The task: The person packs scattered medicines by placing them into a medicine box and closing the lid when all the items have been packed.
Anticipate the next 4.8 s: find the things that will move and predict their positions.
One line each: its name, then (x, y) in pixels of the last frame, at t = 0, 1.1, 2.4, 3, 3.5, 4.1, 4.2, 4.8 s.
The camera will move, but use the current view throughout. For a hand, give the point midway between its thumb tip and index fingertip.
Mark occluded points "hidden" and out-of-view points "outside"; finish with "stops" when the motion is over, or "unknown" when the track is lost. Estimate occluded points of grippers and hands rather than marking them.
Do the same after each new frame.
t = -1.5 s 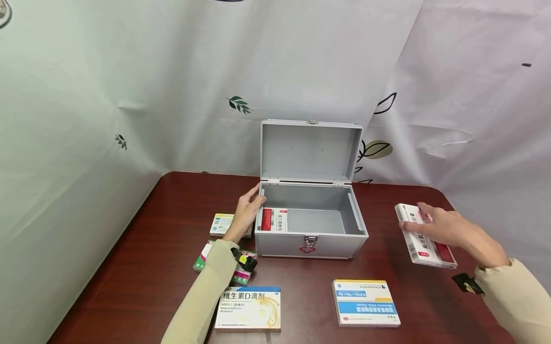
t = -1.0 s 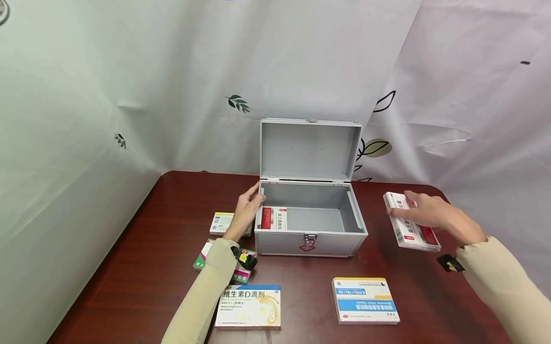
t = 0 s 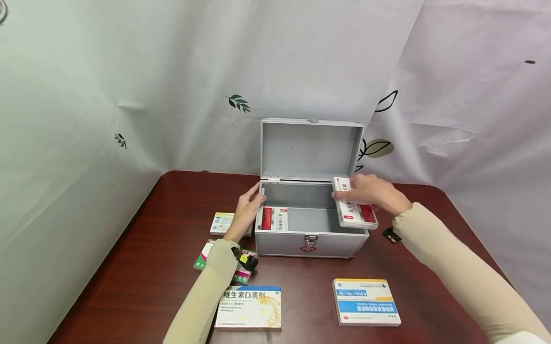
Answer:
red and white medicine carton: (354, 204) (315, 212) (301, 222) stops
right hand: (341, 192) (300, 206) (291, 224) (293, 228) (295, 228) (299, 217) (299, 216) (316, 225)

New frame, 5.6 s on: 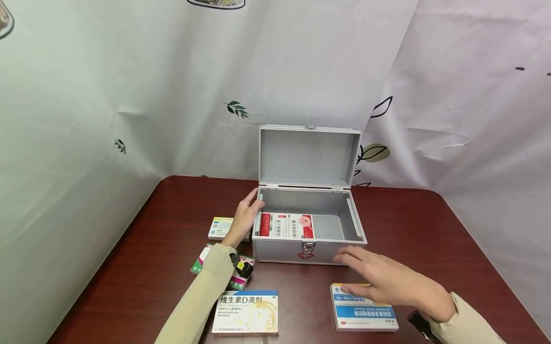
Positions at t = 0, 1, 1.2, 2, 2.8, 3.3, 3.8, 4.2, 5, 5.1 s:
blue and white medicine carton with orange stripe: (363, 307) (363, 308) (362, 308) (363, 306) (370, 292) (377, 287) (366, 281) (364, 271) (349, 229) (345, 224)
right hand: (336, 280) (338, 312) (338, 312) (337, 313) (346, 295) (348, 279) (337, 260) (338, 245) (328, 209) (326, 207)

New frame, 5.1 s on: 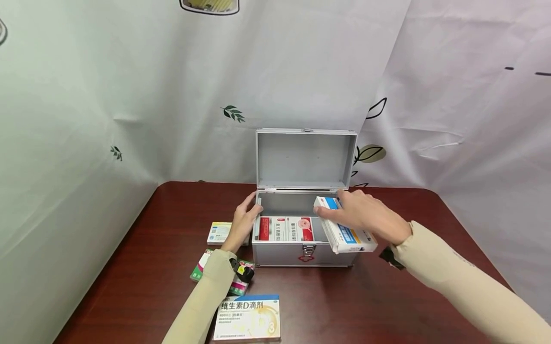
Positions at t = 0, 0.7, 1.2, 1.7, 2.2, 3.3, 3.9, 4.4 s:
blue and white medicine carton with orange stripe: (345, 225) (330, 221) (329, 220) (326, 223) (324, 228) stops
right hand: (325, 208) (313, 215) (312, 212) (309, 217) (306, 223) (314, 231) (328, 231) (327, 233)

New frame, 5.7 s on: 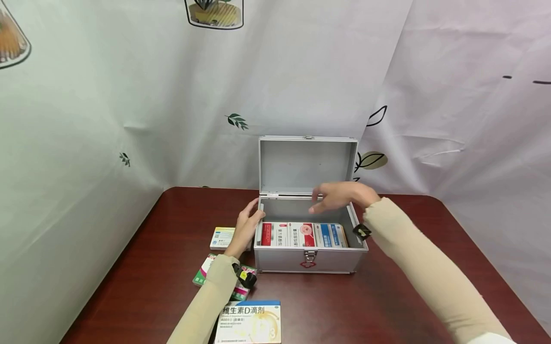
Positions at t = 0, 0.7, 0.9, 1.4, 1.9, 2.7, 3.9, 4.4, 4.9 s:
white and gold vitamin D carton: (248, 323) (248, 323) (248, 323) (248, 323) (248, 323) (248, 323) (249, 323) (250, 322) (244, 305)
left hand: (258, 206) (257, 205) (257, 205) (257, 204) (257, 204) (252, 274) (267, 330) (268, 329) (254, 310)
right hand: (308, 209) (343, 202) (344, 200) (347, 209) stops

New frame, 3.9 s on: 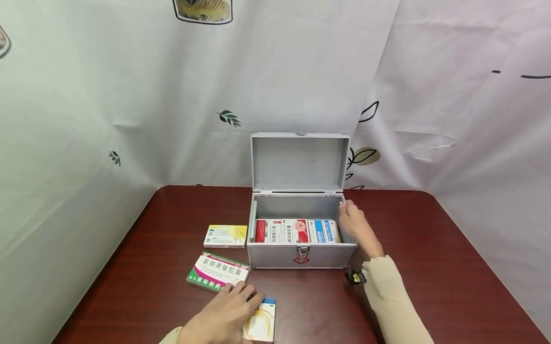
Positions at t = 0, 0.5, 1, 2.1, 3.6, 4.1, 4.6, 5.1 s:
white and gold vitamin D carton: (242, 320) (243, 319) (237, 303) (235, 295) (240, 297) (238, 265) (255, 241) (264, 210)
left hand: (260, 327) (261, 326) (247, 307) (257, 280) (253, 267) (248, 247) (260, 223) (268, 203)

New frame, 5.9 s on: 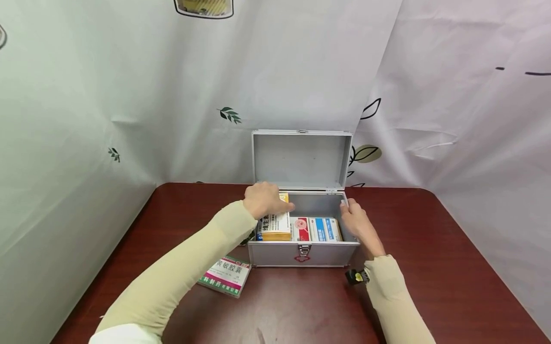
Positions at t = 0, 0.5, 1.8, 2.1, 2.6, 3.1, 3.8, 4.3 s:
white and gold vitamin D carton: (275, 217) (276, 221) (273, 230) (272, 233) (271, 233) (268, 227) stops
left hand: (279, 207) (282, 211) (276, 230) (276, 231) (279, 228) (276, 201) (229, 226) (228, 240)

